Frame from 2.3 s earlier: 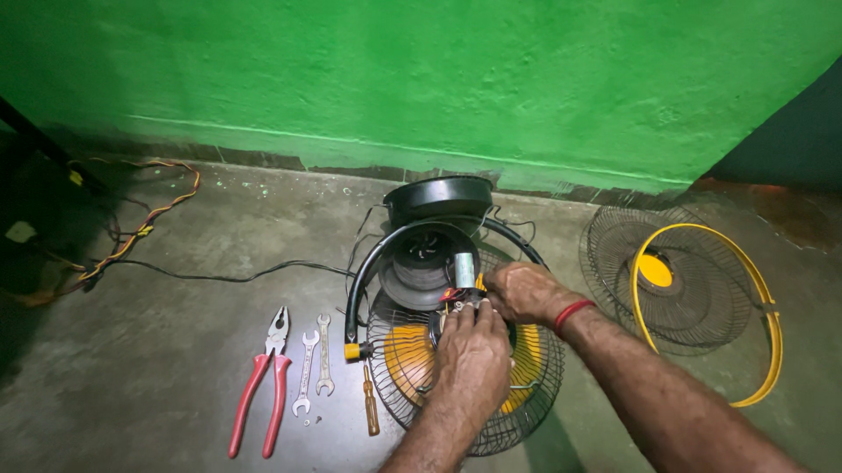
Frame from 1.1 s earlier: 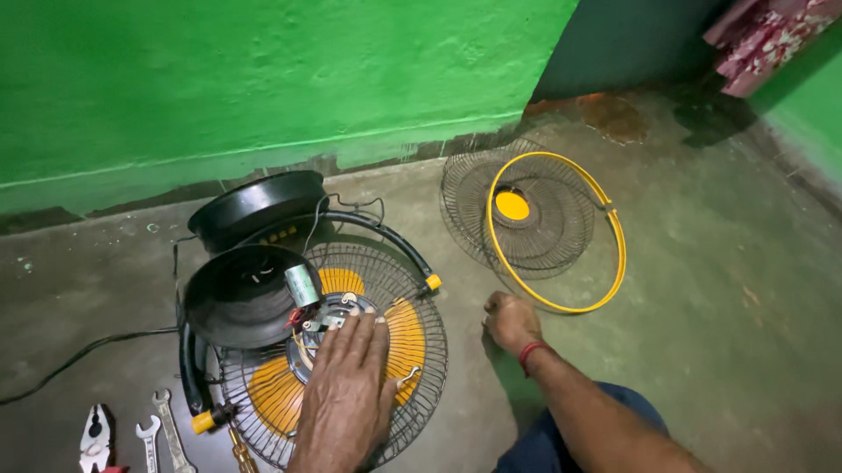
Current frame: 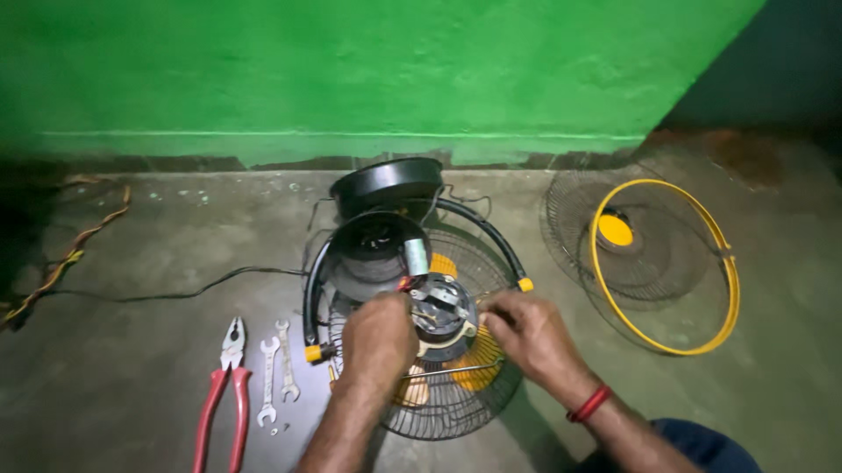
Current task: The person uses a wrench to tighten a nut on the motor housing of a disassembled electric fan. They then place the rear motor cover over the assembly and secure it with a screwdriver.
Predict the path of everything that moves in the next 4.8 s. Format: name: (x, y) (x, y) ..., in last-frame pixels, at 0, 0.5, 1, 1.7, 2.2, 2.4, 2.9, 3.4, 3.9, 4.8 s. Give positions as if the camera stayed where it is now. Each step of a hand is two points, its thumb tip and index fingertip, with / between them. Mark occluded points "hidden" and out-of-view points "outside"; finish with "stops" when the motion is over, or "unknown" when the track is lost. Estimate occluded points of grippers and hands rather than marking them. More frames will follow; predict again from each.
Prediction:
right hand: (488, 318)/(487, 310) (432, 325)/(425, 318) (431, 321)/(434, 315) (429, 325)/(428, 313) (428, 324)/(436, 312) stops

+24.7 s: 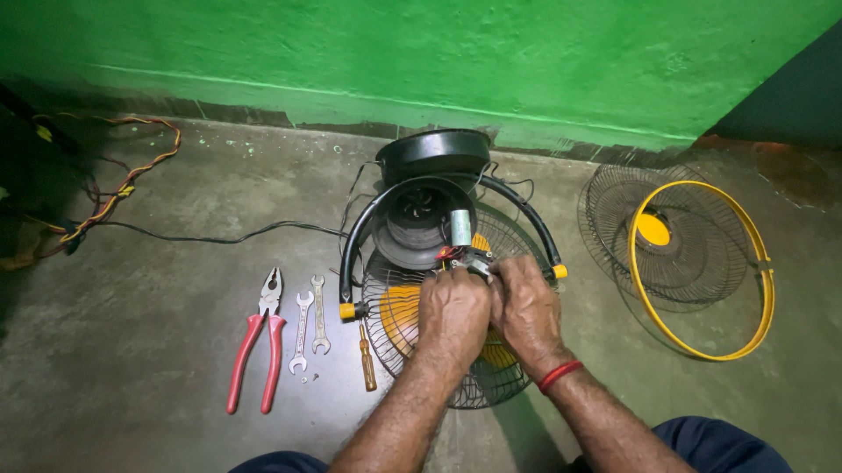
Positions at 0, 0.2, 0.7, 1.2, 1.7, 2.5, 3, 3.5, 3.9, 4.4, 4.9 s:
left hand: (471, 304)/(470, 291) (473, 303)/(471, 290) (479, 297)/(480, 291) (478, 297)/(473, 290) (478, 299)/(480, 291) (479, 297)/(478, 291) (474, 300)/(473, 290) (473, 303)/(474, 290) (478, 297)/(479, 289) (464, 298)/(470, 293) (445, 293)/(450, 285)
right hand: (493, 281)/(496, 270) (494, 282)/(497, 271) (493, 279)/(495, 270) (493, 281)/(497, 270) (494, 280)/(497, 271) (493, 280)/(496, 270) (492, 280)/(495, 270) (492, 281)/(497, 270) (493, 282)/(495, 271) (496, 284)/(497, 271) (486, 334)/(487, 324)

